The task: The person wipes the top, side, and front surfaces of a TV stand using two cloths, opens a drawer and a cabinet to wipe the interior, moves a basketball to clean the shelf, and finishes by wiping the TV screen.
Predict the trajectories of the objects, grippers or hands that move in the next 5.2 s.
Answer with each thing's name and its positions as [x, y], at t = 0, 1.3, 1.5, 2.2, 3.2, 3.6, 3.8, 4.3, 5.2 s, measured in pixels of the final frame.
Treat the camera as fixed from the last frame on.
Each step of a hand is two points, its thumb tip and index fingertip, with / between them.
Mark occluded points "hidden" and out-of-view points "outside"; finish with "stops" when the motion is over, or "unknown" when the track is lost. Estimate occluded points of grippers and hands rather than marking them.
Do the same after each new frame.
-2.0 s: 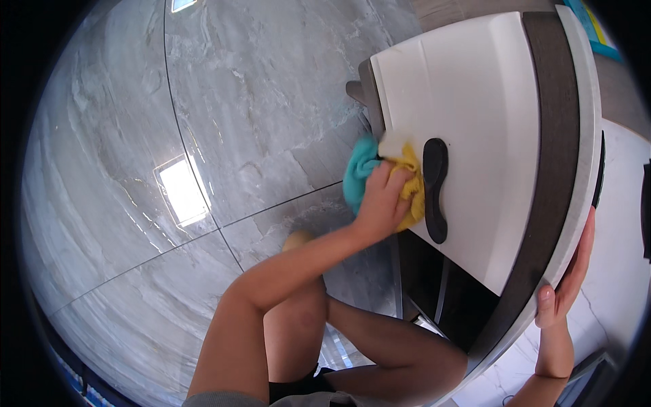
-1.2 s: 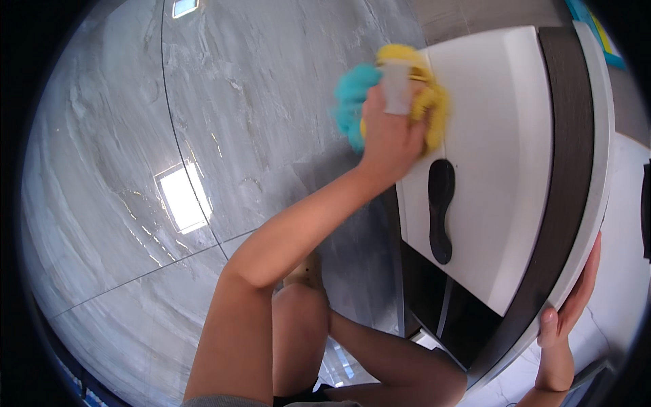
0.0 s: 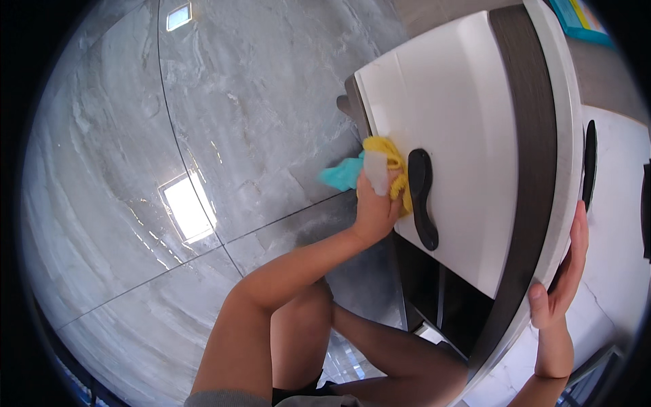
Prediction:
yellow cloth: [391, 169] [383, 162] [419, 107] [430, 194] [232, 163] [158, 135] [138, 128] [250, 180] [228, 222]
teal cloth: [343, 174] [344, 174] [341, 100] [367, 155] hidden hidden [176, 114] [292, 178] [244, 239]
white cabinet door with black handle: [442, 148] [442, 148] [442, 148] [444, 151] [307, 138] [232, 64] [230, 54] stops
orange basketball: hidden hidden hidden hidden [494, 216] [468, 189] [452, 153] [431, 190] [318, 232]
left hand: [395, 189]/[397, 167] [387, 154]/[384, 136] [418, 134]/[417, 110] [431, 232]/[438, 211] [275, 144]/[268, 109] [162, 43]/[177, 33] [133, 99]/[148, 89] [238, 157]/[257, 128] [233, 200]/[248, 168]
right hand: [532, 284]/[574, 217] [536, 276]/[571, 209] [534, 278]/[569, 209] [534, 268]/[566, 208] [539, 256]/[567, 213] [443, 217]/[481, 199] [458, 164]/[478, 155] [419, 260]/[454, 243] [322, 236]/[343, 206]

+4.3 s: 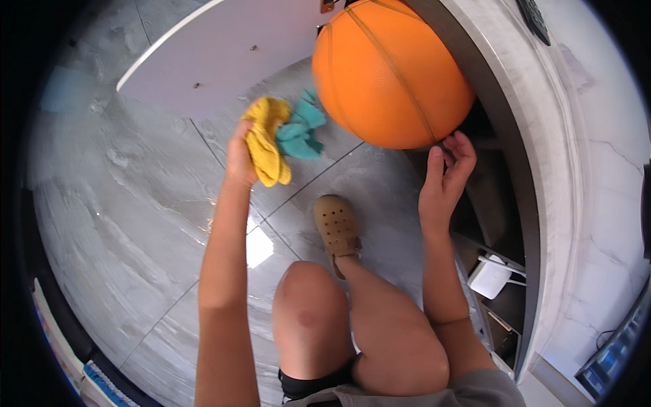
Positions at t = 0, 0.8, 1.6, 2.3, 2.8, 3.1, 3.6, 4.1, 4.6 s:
yellow cloth: [267, 140] [258, 185] [441, 114] [432, 52] [386, 79] [411, 92] [390, 85] [396, 86] [440, 66]
teal cloth: [301, 130] [276, 199] [390, 74] [394, 31] [329, 62] [354, 68] [366, 49] [367, 45] [407, 25]
orange basketball: [392, 75] [323, 149] [319, 140] [286, 139] [321, 159] [321, 158] [321, 162] [313, 159] [305, 157]
left hand: [252, 122]/[262, 102] [258, 163]/[267, 139] [440, 121]/[447, 106] [438, 48]/[434, 36] [385, 91]/[387, 66] [398, 109]/[411, 96] [351, 70]/[357, 55] [381, 74]/[380, 55] [442, 51]/[428, 26]
right hand: [425, 152]/[455, 131] [334, 163]/[340, 127] [330, 206]/[324, 178] [331, 214]/[328, 186] [330, 219]/[322, 195] stops

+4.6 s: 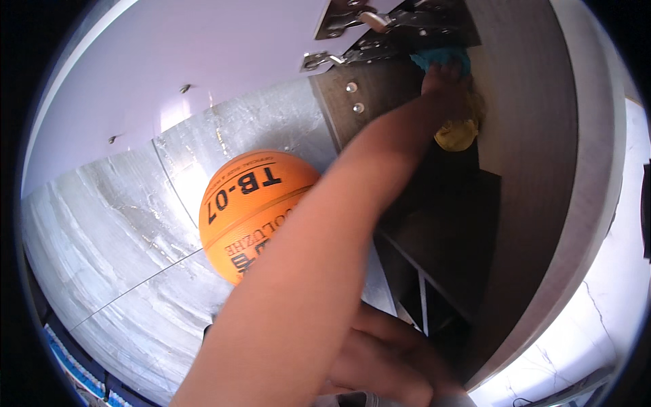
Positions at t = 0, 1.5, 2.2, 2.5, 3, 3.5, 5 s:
yellow cloth: [458, 126] [450, 249] [217, 176] [206, 198] [233, 146] hidden [358, 254]
teal cloth: [441, 61] [403, 222] [287, 207] [225, 176] [268, 102] hidden [386, 258]
orange basketball: [262, 212] [270, 208] [306, 215] [300, 216] [396, 168] [440, 132] hidden
black remote control: [615, 193] [615, 193] [615, 193] [615, 193] [615, 193] [615, 193] [582, 310]
left hand: [469, 110]/[467, 73] [457, 254]/[455, 229] [199, 212]/[199, 173] [209, 205]/[219, 184] [220, 126]/[254, 102] unknown
right hand: [282, 296]/[273, 281] [270, 281]/[278, 245] [355, 261]/[368, 232] [346, 281]/[340, 242] [400, 256]/[353, 232] [446, 224]/[447, 184] [573, 342]/[598, 303]

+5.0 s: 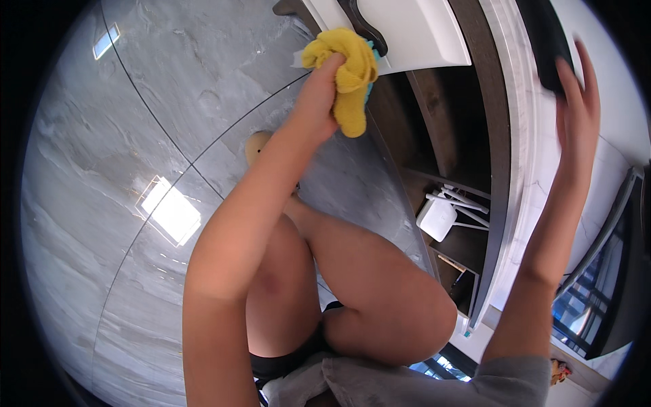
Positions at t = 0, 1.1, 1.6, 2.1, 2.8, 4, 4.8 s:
yellow cloth: [346, 73] [408, 114] [411, 150] [412, 187] [514, 300] [482, 309] [531, 352]
teal cloth: [371, 71] [357, 112] [393, 125] [433, 194] [508, 297] hidden [518, 360]
black remote control: [547, 43] [452, 84] [452, 84] hidden hidden hidden hidden
left hand: [335, 52]/[357, 57] [397, 118]/[403, 106] [439, 137]/[444, 124] [431, 183]/[423, 176] [518, 304]/[520, 281] [488, 305]/[485, 304] [534, 344]/[527, 344]
right hand: [562, 62]/[560, 46] [518, 210]/[530, 182] [516, 216]/[531, 186] [494, 206]/[514, 179] [450, 350]/[452, 332] [452, 351]/[450, 347] [536, 354]/[537, 352]

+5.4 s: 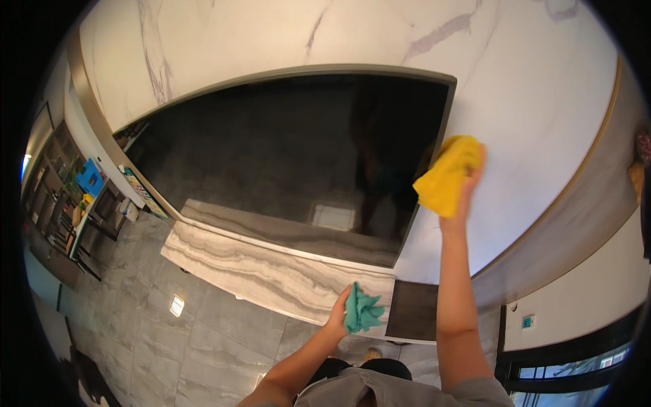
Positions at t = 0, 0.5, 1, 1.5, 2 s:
yellow cloth: [448, 175] [417, 72] [423, 103] [404, 103] [366, 226]
teal cloth: [362, 309] [296, 326] [298, 328] [299, 332] [303, 335]
left hand: [347, 286]/[360, 291] [278, 309]/[293, 311] [281, 312]/[293, 314] [281, 317]/[294, 318] [282, 322]/[297, 322]
right hand: [475, 177]/[476, 151] [370, 83]/[372, 44] [410, 135]/[381, 116] [401, 113]/[389, 91] [361, 240]/[347, 232]

